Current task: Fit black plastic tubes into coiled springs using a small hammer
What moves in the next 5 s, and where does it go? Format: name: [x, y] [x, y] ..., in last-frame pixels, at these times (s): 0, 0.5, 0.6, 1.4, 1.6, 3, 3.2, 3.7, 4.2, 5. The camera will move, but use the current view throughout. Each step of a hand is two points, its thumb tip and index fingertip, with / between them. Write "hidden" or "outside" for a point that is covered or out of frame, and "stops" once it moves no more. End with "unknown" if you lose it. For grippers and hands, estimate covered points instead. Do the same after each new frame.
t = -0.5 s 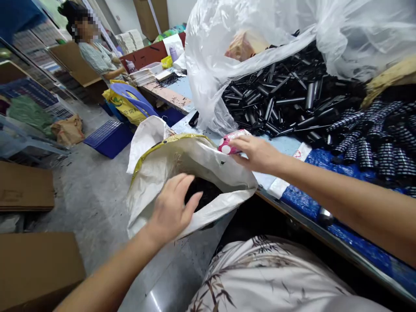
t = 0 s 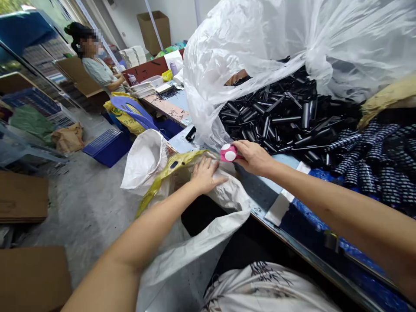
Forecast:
white and yellow woven sack: [192, 212] [191, 207] [194, 207] [201, 221] [202, 211] [212, 199] stops
pink wet wipes pack: [230, 153] [242, 158] stops
black plastic tube: hidden hidden hidden hidden hidden hidden hidden [324, 141] [314, 187] [234, 176]
black and silver coiled spring: hidden hidden hidden hidden hidden hidden hidden hidden outside [410, 247]
left hand: [227, 181]/[220, 165] [212, 199]/[208, 195] [186, 213]/[175, 199] [189, 222]/[191, 219] [167, 213]/[168, 211] [280, 200]/[273, 199] [306, 153]/[314, 150] [322, 148]/[314, 150] [322, 178]/[308, 174] [252, 183]/[242, 182]
right hand: [234, 159]/[230, 146] [229, 206]/[223, 195] [218, 229]/[215, 213] [186, 184]/[180, 183] [191, 174]/[193, 169] [348, 255]/[328, 253] outside/[412, 310] outside outside [385, 236]/[357, 233]

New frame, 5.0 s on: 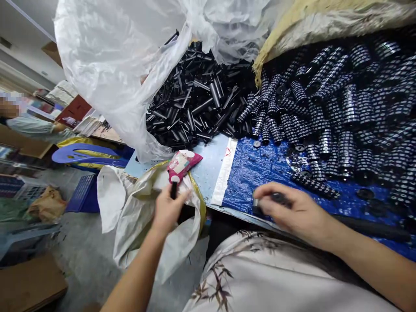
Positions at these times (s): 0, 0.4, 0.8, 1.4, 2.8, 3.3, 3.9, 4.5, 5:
small hammer: [328, 219] [328, 219] [328, 219] [328, 219] [328, 219] [328, 219] [328, 219] [319, 202] [299, 186]
black plastic tube: [174, 190] [210, 202] [202, 201] [277, 178] [268, 173] [296, 186] [258, 173] [251, 167] [248, 172]
black and silver coiled spring: [280, 199] [251, 199] [322, 208] [294, 179] [318, 193] [306, 193] [263, 175] [256, 165] [252, 174]
left hand: [190, 188]/[186, 189] [201, 201]/[205, 200] [204, 204]/[210, 201] [308, 188]/[297, 186] [279, 168]/[275, 168] [313, 182]/[299, 176] [274, 168]/[260, 168] [260, 173]/[257, 169] [256, 183]/[247, 177]
right hand: [261, 201]/[256, 201] [235, 201]/[236, 206] [318, 176]/[302, 188] [296, 198]/[307, 153] [286, 220]/[336, 169] [286, 212]/[320, 169] outside [306, 202]/[302, 198] [294, 192]/[286, 183]

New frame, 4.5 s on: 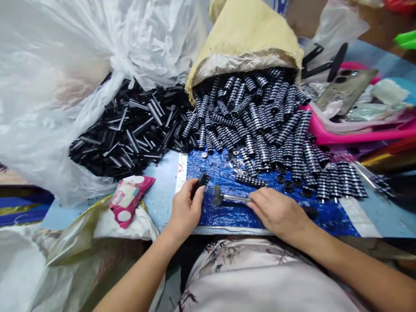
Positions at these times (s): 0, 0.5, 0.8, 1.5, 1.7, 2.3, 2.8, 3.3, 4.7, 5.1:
small hammer: [257, 202] [240, 194] [234, 216] [245, 203] [256, 195] [256, 195] [256, 195] [256, 195] [256, 195] [248, 198]
black and silver coiled spring: [203, 182] [205, 190] [208, 191] hidden hidden hidden hidden hidden hidden hidden
black plastic tube: hidden hidden hidden hidden [170, 149] [201, 175] [215, 180] [236, 179] [219, 190] [188, 189]
black and silver coiled spring: hidden hidden hidden hidden hidden hidden [252, 181] [249, 173] [225, 195] [194, 186]
left hand: [208, 188]/[206, 185] [211, 198]/[202, 194] [212, 198]/[201, 192] [151, 156]/[154, 161] [165, 152]/[168, 150] [204, 167]/[203, 172] [213, 178]/[208, 177] [248, 181]/[240, 177] [226, 182]/[224, 181] [199, 186]/[195, 184]
right hand: [250, 204]/[247, 201] [237, 199]/[230, 193] [230, 218]/[225, 211] [249, 206]/[245, 201] [292, 167]/[286, 165] [293, 131]/[307, 115] [253, 154]/[239, 168] [258, 155]/[236, 163] [216, 217]/[229, 168] [250, 197]/[247, 199]

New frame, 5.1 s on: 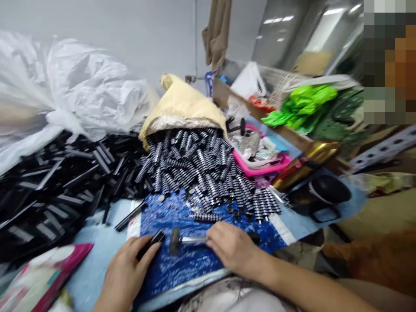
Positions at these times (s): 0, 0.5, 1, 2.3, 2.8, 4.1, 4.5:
small hammer: [211, 240] [198, 238] [212, 254] [208, 242] stops
black plastic tube: [148, 246] [166, 242] outside hidden hidden hidden hidden
black and silver coiled spring: [156, 240] [170, 242] outside hidden hidden hidden hidden
black plastic tube: [131, 216] [131, 216] [131, 216] [147, 247] [165, 235] [167, 240] [142, 235]
black and silver coiled spring: hidden hidden hidden [213, 156] [205, 229] [172, 240] [147, 234]
left hand: [161, 239]/[157, 236] [174, 254]/[163, 253] outside [157, 234]/[154, 239] [176, 231]/[178, 236] [169, 227]/[165, 226] [148, 225]/[147, 225]
right hand: [213, 239]/[212, 241] [196, 247]/[188, 242] [210, 259]/[201, 253] [213, 163]/[206, 159] [199, 200]/[187, 211] [186, 267]/[183, 213] [249, 149]/[247, 147]

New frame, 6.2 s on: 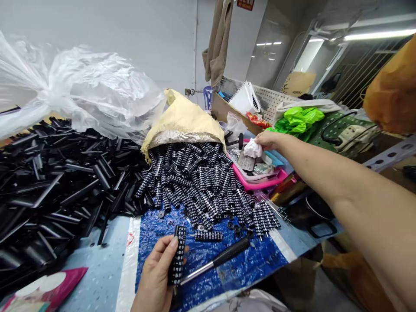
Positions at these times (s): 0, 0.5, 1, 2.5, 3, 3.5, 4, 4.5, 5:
small hammer: [211, 265] [211, 265] [211, 265] [199, 282] [213, 266] stops
black plastic tube: [174, 255] [172, 262] [163, 261] [150, 278] hidden hidden hidden hidden hidden
black and silver coiled spring: [179, 255] [178, 262] [168, 261] [155, 276] hidden hidden hidden hidden hidden
crumpled white tissue: [235, 172] [247, 149] hidden [249, 155] [249, 155] hidden hidden hidden hidden
black phone stand with round base: [238, 141] [238, 141] [238, 141] [238, 141] [238, 141] [233, 137] [232, 133] [235, 138] [244, 150]
left hand: [181, 238]/[177, 241] [178, 242]/[176, 246] [169, 246]/[164, 246] [149, 305]/[135, 299] [112, 225]/[106, 236] unknown

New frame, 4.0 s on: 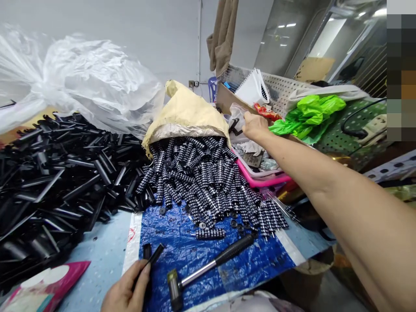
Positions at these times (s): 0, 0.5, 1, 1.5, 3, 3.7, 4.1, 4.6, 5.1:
black plastic tube: [155, 257] [154, 253] [154, 251] [155, 250] [154, 254] [139, 261] [145, 262] [154, 287] [180, 269]
black plastic tube: [147, 252] [147, 251] [147, 250] [148, 250] [144, 232] stops
black and silver coiled spring: hidden hidden hidden hidden hidden hidden [221, 203] [218, 245] [191, 256]
black phone stand with round base: [237, 127] [240, 131] [249, 145] [246, 149] [256, 147] stops
left hand: [152, 266]/[151, 266] [150, 263]/[152, 260] [150, 262]/[152, 260] [150, 263]/[152, 259] [148, 262]/[151, 264] [144, 261]/[142, 259] [148, 269]/[142, 258] [156, 262]/[155, 259] [201, 264]/[197, 267]
right hand: [243, 126]/[245, 120] [251, 131]/[255, 125] [246, 123]/[255, 119] [241, 145]/[251, 143] [222, 244]/[217, 239] [214, 233]/[215, 223] [221, 207]/[221, 201] [213, 217]/[203, 229] [196, 300]/[194, 223]

